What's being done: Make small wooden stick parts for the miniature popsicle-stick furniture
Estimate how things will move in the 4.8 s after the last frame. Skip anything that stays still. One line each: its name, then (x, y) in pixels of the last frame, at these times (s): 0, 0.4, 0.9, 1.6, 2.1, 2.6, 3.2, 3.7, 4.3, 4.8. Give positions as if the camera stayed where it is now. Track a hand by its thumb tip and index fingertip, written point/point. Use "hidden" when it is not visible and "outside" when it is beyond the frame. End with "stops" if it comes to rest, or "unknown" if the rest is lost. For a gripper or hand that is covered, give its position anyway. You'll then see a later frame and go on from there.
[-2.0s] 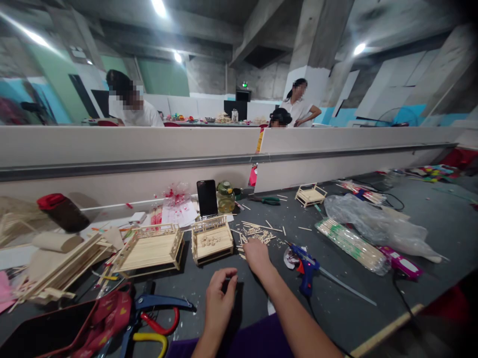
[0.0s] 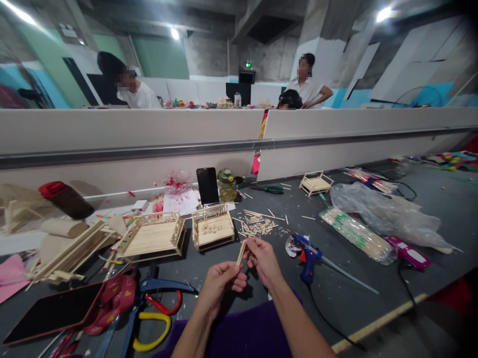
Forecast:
blue pipe cutter: (148, 292) (148, 292) (148, 292) (148, 292) (148, 292) (148, 292) (148, 292) (141, 303) (193, 293) (230, 299)
pair of thin wooden sticks: (241, 254) (241, 253) (233, 263) (242, 263) (239, 262) (232, 258) (224, 254) (172, 301) (124, 340) (178, 309)
left hand: (241, 265)/(244, 268) (240, 263)/(243, 270) (224, 256)/(221, 255) (248, 275)/(248, 265) (244, 269)/(246, 269) (239, 265)/(239, 264) (232, 259)/(232, 254) (185, 308)/(188, 304) (127, 353)/(142, 344) (176, 314)/(179, 322)
right hand: (246, 240)/(244, 244) (239, 248)/(238, 253) (231, 258)/(232, 265) (262, 264)/(261, 277) (266, 269)/(261, 276) (257, 276)/(253, 279) (269, 283)/(265, 284) (183, 297)/(179, 288) (229, 274)/(218, 270) (262, 287)/(255, 281)

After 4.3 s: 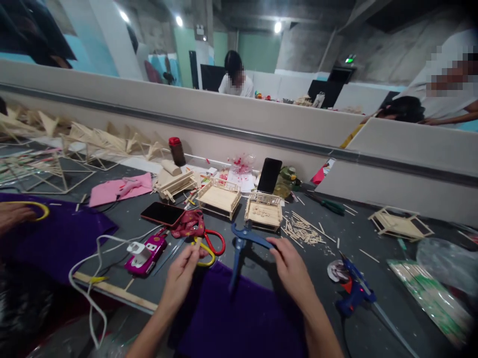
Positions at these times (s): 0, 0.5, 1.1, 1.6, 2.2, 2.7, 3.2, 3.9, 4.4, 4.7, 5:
blue pipe cutter: (245, 243) (264, 267) (264, 267) (279, 261) (312, 271) (328, 278) (320, 283) (299, 244) (281, 233) (270, 238) (268, 240)
scissors with yellow and red handles: (205, 246) (205, 244) (182, 251) stops
pair of thin wooden sticks: (198, 244) (225, 250) (198, 247) (257, 254) (272, 249) (265, 260) (262, 259) (240, 213) (218, 208) (239, 211) (275, 238)
left hand: (199, 251)/(204, 254) (224, 251)/(223, 258) (198, 252)/(198, 260) (266, 260)/(266, 269) (281, 258)/(281, 265) (270, 268)/(270, 274) (265, 266)/(266, 274) (246, 217)/(248, 219) (224, 212)/(228, 215) (243, 217)/(246, 225) (271, 240)/(272, 252)
right hand: (273, 248)/(264, 240) (294, 278)/(287, 271) (290, 278)/(282, 271) (287, 279)/(288, 263) (301, 289)/(299, 265) (314, 291)/(311, 278) (311, 297)/(306, 281) (289, 251)/(288, 240) (269, 244)/(272, 231) (259, 245)/(261, 237) (262, 260)/(276, 237)

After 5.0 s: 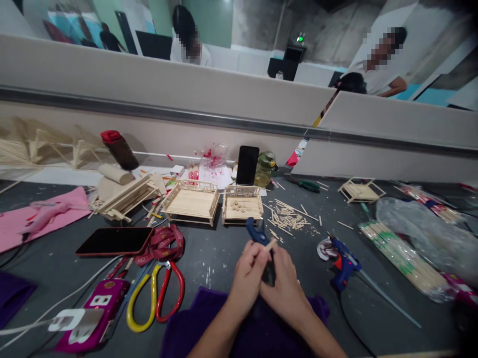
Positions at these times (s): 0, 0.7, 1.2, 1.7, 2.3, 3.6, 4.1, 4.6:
blue pipe cutter: (263, 249) (207, 220) (205, 219) (211, 219) (216, 219) (235, 224) (256, 234) (268, 241)
pair of thin wooden sticks: (270, 245) (185, 218) hidden hidden hidden (220, 220) (250, 229) (260, 243)
left hand: (267, 250)/(271, 263) (193, 226)/(196, 235) (188, 223)/(192, 234) (196, 225)/(199, 235) (202, 225)/(204, 235) (231, 229)/(226, 234) (252, 235)/(252, 243) (265, 248)/(264, 258)
right hand: (259, 271)/(268, 239) (263, 235)/(262, 230) (243, 239)/(245, 227) (252, 240)/(254, 225) (264, 244)/(264, 231) (281, 235)/(278, 227) (269, 259)/(275, 233) (258, 260)/(283, 231)

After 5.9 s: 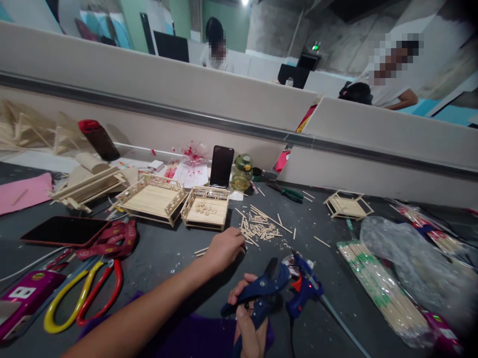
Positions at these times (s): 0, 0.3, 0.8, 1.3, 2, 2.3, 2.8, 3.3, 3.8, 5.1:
blue pipe cutter: (263, 291) (264, 290) (263, 291) (271, 295) (243, 285) (220, 279) (212, 280) (214, 281) (210, 286) (223, 296)
short wooden stick piece: hidden hidden hidden (250, 242) (203, 249) hidden hidden hidden hidden (213, 272)
left hand: (241, 247)/(243, 249) (254, 243)/(253, 246) (249, 239)/(250, 245) (248, 242)/(249, 247) (205, 248)/(206, 250) (205, 256)/(208, 259) (204, 263)/(200, 277) (205, 270)/(204, 269) (205, 274)/(200, 283) (215, 273)/(217, 280)
right hand: (246, 306)/(250, 280) (246, 303)/(251, 279) (247, 303)/(250, 282) (255, 307)/(258, 283) (234, 300)/(240, 271) (224, 298)/(222, 267) (220, 305)/(220, 267) (221, 306)/(223, 271) (219, 304)/(222, 273) (226, 331)/(224, 291)

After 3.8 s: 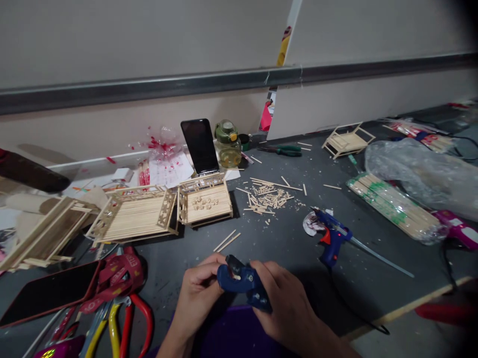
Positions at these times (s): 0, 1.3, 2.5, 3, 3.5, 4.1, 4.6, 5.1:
blue pipe cutter: (245, 282) (259, 279) (259, 267) (263, 259) (262, 258) (263, 259) (269, 260) (268, 261)
short wooden stick piece: hidden (242, 268) (246, 255) (252, 245) (251, 247) (251, 248) (249, 246) (244, 245)
left hand: (235, 277)/(234, 288) (245, 269)/(249, 275) (248, 255)/(253, 262) (254, 246)/(258, 254) (252, 249)/(257, 253) (252, 250)/(258, 254) (248, 248)/(251, 248) (243, 248)/(244, 248)
right hand: (260, 294)/(252, 266) (274, 308)/(259, 275) (264, 287)/(257, 277) (262, 275)/(261, 268) (262, 274)/(261, 264) (263, 275)/(263, 270) (264, 282)/(262, 277) (268, 278)/(264, 266)

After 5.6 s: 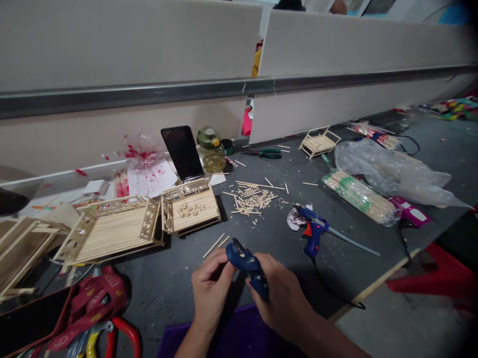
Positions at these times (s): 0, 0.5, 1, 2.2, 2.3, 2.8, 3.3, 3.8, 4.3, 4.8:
blue pipe cutter: (248, 266) (252, 268) (252, 263) (263, 254) (271, 247) (270, 251) (279, 254) (289, 256) (295, 258) (302, 262)
short wooden stick piece: (235, 250) (237, 252) (239, 254) (231, 246) (230, 249) (226, 245) (233, 249) (237, 253) (237, 250) hidden
left hand: (236, 260)/(238, 260) (238, 260)/(242, 262) (240, 255)/(245, 260) (230, 248)/(232, 249) (230, 249)/(233, 250) (225, 249)/(229, 250) (232, 250)/(237, 249) (236, 253)/(237, 254) (234, 245)/(238, 246) (259, 224)/(258, 225)
right hand: (256, 283)/(250, 258) (255, 287)/(254, 263) (255, 280)/(253, 264) (259, 273)/(254, 267) (265, 263)/(259, 258) (262, 259)/(257, 249) (271, 268)/(265, 256) (279, 268)/(273, 256) (286, 273)/(278, 259) (294, 280)/(284, 263)

